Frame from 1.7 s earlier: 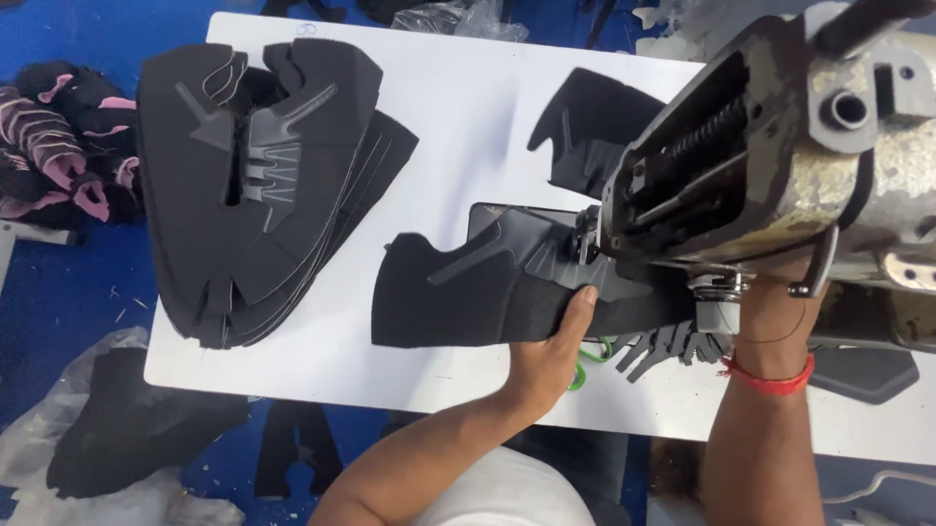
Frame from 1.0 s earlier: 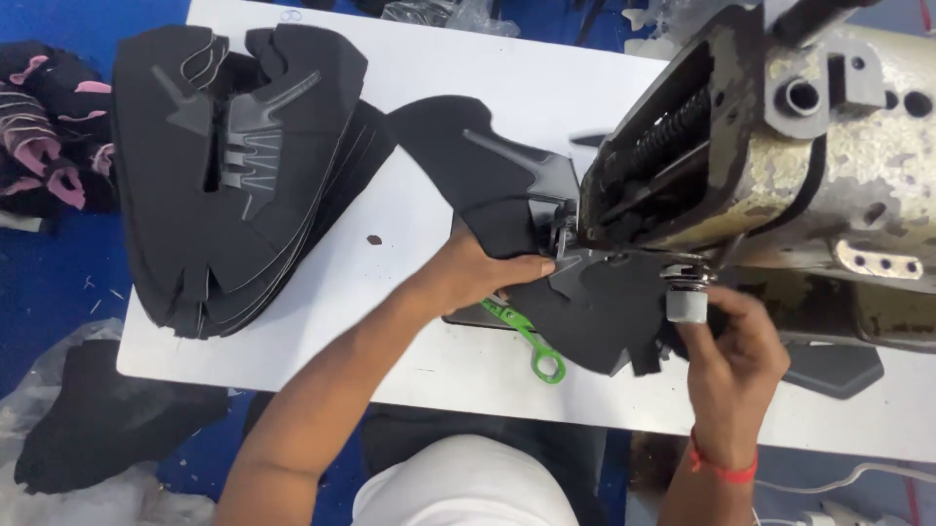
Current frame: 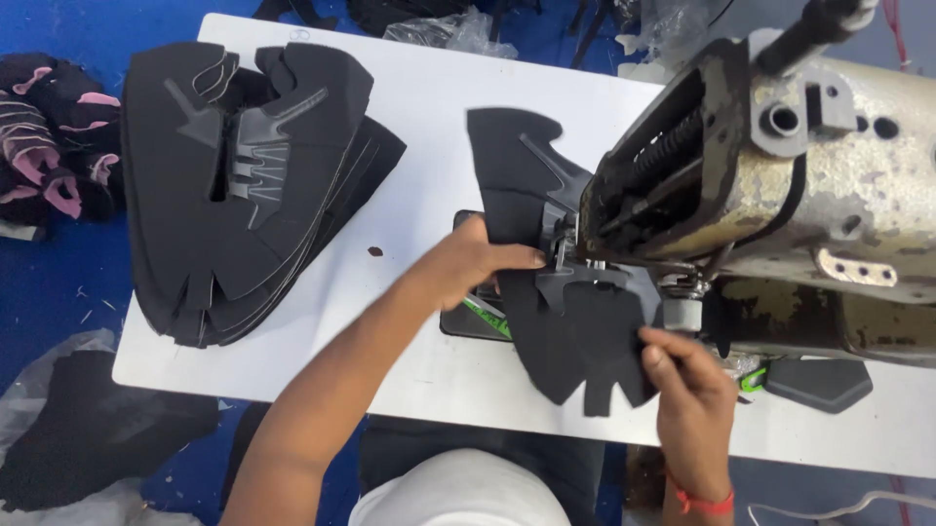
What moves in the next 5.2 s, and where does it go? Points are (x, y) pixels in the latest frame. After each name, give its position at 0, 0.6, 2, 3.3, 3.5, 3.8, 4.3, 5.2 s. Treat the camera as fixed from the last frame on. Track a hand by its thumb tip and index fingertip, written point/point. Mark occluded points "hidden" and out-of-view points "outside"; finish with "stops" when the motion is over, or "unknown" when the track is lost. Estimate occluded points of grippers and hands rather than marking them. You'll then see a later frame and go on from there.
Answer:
black shoe upper with grey overlays: (570, 278) (571, 284) (533, 300) (527, 304) (527, 304) (526, 305) (529, 306) (547, 306)
left hand: (537, 256)/(521, 243) (544, 279)/(509, 202) (535, 291)/(537, 229) (529, 287)/(538, 227) (525, 284)/(538, 224) (530, 286)/(538, 226) (537, 281)/(538, 228) (541, 298)/(525, 233)
right hand: (652, 353)/(648, 334) (607, 386)/(607, 360) (569, 314)/(562, 287) (564, 318)/(551, 279) (568, 312)/(553, 279) (566, 308)/(550, 281) (572, 318)/(550, 281) (595, 295)/(590, 271)

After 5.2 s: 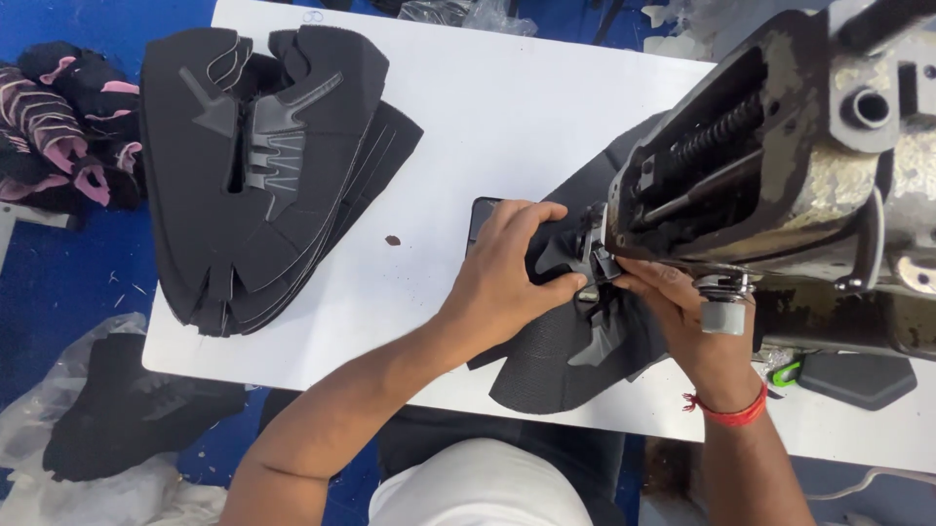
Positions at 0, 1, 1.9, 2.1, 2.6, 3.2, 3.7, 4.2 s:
black shoe upper with grey overlays: (582, 292) (571, 283) (564, 274) (594, 274) (596, 275) (600, 272) stops
left hand: (577, 284)/(560, 215) (581, 264)/(593, 187) (578, 226)/(577, 198) (577, 251)/(575, 215) (578, 259)/(573, 237) (582, 255)/(575, 227) (578, 251)/(576, 227) (563, 226)/(555, 212)
right hand: (633, 280)/(629, 255) (633, 273)/(637, 246) (562, 365)/(539, 365) (648, 340)/(661, 325) (685, 310)/(707, 285) (681, 319)/(757, 271) (645, 331)/(691, 305) (654, 324)/(697, 293)

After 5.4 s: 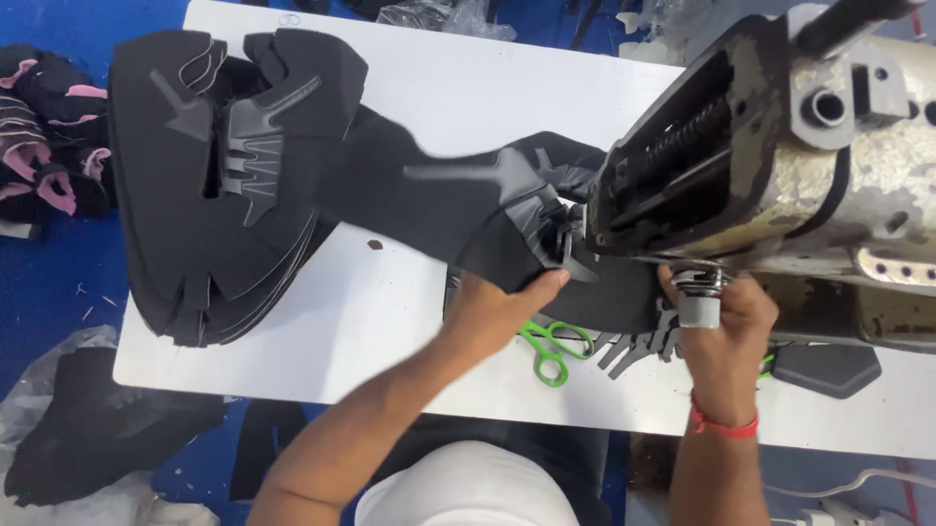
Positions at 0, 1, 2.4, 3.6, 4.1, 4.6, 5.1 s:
black shoe upper with grey overlays: (541, 241) (576, 257) (582, 246) (525, 154) (470, 273) (479, 327) (477, 332)
left hand: (564, 277)/(544, 237) (564, 275)/(573, 212) (565, 269)/(574, 187) (524, 199)/(510, 168) (494, 304)/(482, 301) (502, 334)/(494, 342) (490, 339)/(493, 340)
right hand: (667, 278)/(677, 278) (624, 335)/(635, 301) (613, 331)/(638, 293) (643, 174)/(661, 155) (609, 314)/(610, 301) (539, 352)/(553, 313) (530, 346)/(548, 310)

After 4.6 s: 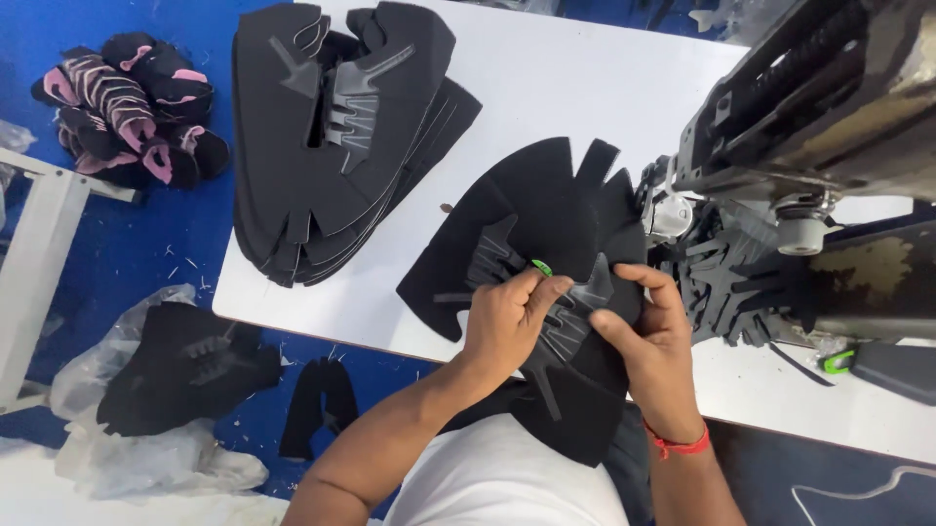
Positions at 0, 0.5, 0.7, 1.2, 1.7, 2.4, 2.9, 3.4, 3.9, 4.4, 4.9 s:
black shoe upper with grey overlays: (541, 278) (540, 281) (541, 281) (542, 286) (539, 287) (541, 281) (545, 281) (542, 278) (523, 235) (555, 196) (588, 154)
left hand: (566, 282)/(554, 296) (555, 284)/(554, 291) (557, 287)/(552, 299) (497, 266)/(478, 260) (493, 268)/(467, 255) (489, 250)/(474, 254) (491, 247)/(480, 248) (491, 251)/(476, 257) (487, 205)/(451, 197) unknown
right hand: (599, 306)/(616, 268) (591, 300)/(611, 265) (595, 300)/(616, 263) (600, 335)/(623, 280) (588, 331)/(606, 285) (591, 366)/(629, 294) (600, 361)/(647, 288) (596, 348)/(631, 288) (602, 342)/(616, 298) (740, 300)/(749, 291) (746, 253)/(747, 238)

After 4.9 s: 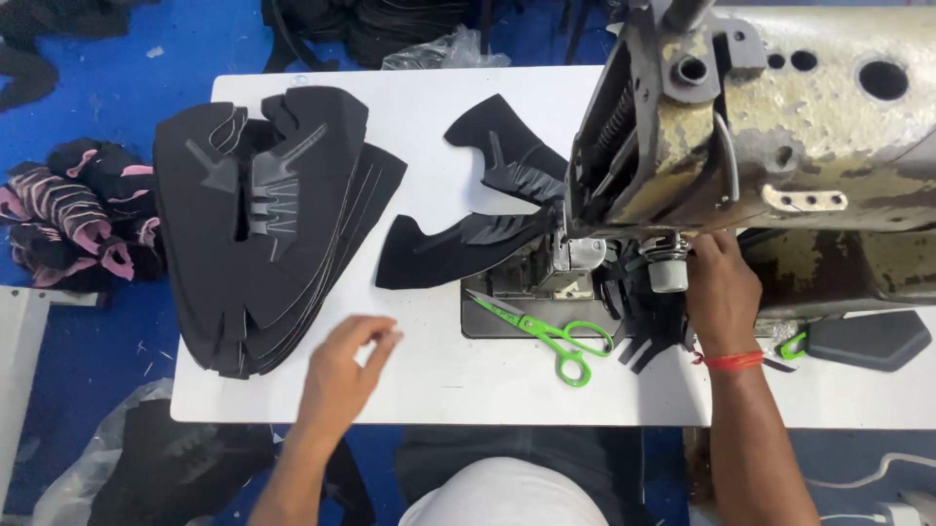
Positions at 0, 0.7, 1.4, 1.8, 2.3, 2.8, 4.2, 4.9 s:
black shoe upper with grey overlays: (253, 226) (253, 226) (226, 236) (212, 242) (225, 242) (434, 405) (561, 379) (566, 379)
grey pronged overlay piece: (658, 324) (609, 377) (573, 380) (565, 380) (567, 391) (649, 489) (559, 391) (560, 383)
left hand: (396, 333)/(390, 318) (549, 335)/(552, 334) (375, 218)/(292, 154) (331, 258)/(262, 202) (212, 256)/(125, 243) (396, 403)/(385, 371) (543, 376)/(517, 369) (546, 373)/(516, 367)
right hand: (691, 254)/(689, 239) (607, 365)/(608, 335) (588, 387)/(585, 362) (581, 389)/(580, 358) (596, 384)/(599, 352) (673, 476)/(677, 458) (631, 375)/(615, 354) (627, 372)/(614, 352)

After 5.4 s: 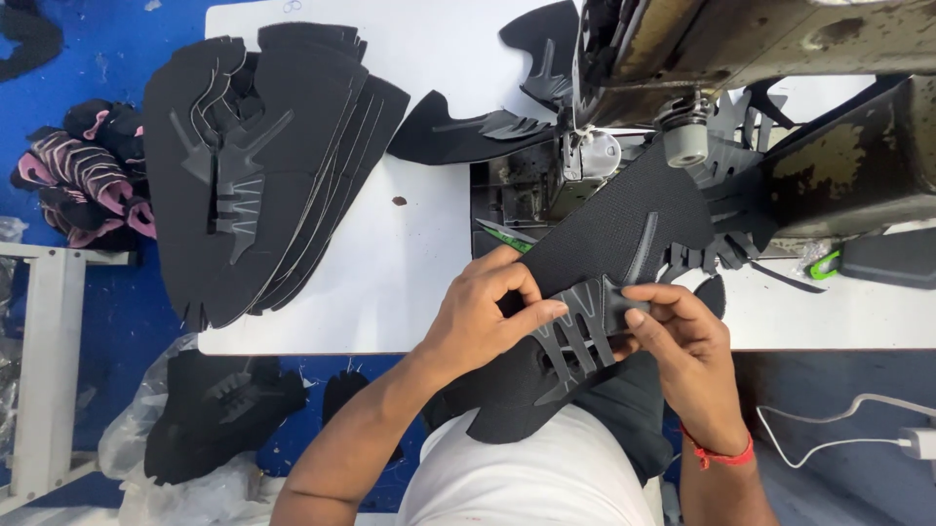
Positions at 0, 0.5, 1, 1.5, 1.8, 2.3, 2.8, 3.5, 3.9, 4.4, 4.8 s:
black shoe upper with grey overlays: (570, 300) (581, 295) (586, 296) (590, 290) (582, 276) (543, 262) (524, 249) (504, 219) (508, 209) (498, 213) (509, 230)
grey pronged overlay piece: (576, 323) (575, 326) (565, 328) (562, 327) (558, 313) (520, 281) (510, 266) (510, 215) (515, 201) (510, 201) (528, 218)
left hand: (560, 310)/(528, 306) (566, 314)/(531, 310) (568, 294)/(549, 245) (584, 298)/(578, 261) (577, 282)/(578, 256) (539, 242)/(531, 243) (530, 224)/(534, 223) (528, 177)/(539, 174) (529, 161)/(538, 157) (529, 166)/(532, 122) (538, 215)/(533, 135)
right hand: (635, 316)/(629, 293) (613, 331)/(626, 315) (615, 332)/(614, 304) (611, 332)/(613, 302) (606, 321)/(608, 293) (572, 294)/(577, 262) (557, 277)/(564, 246) (559, 211)/(566, 185) (561, 190)/(580, 162) (572, 210)/(575, 189) (573, 211)/(571, 180)

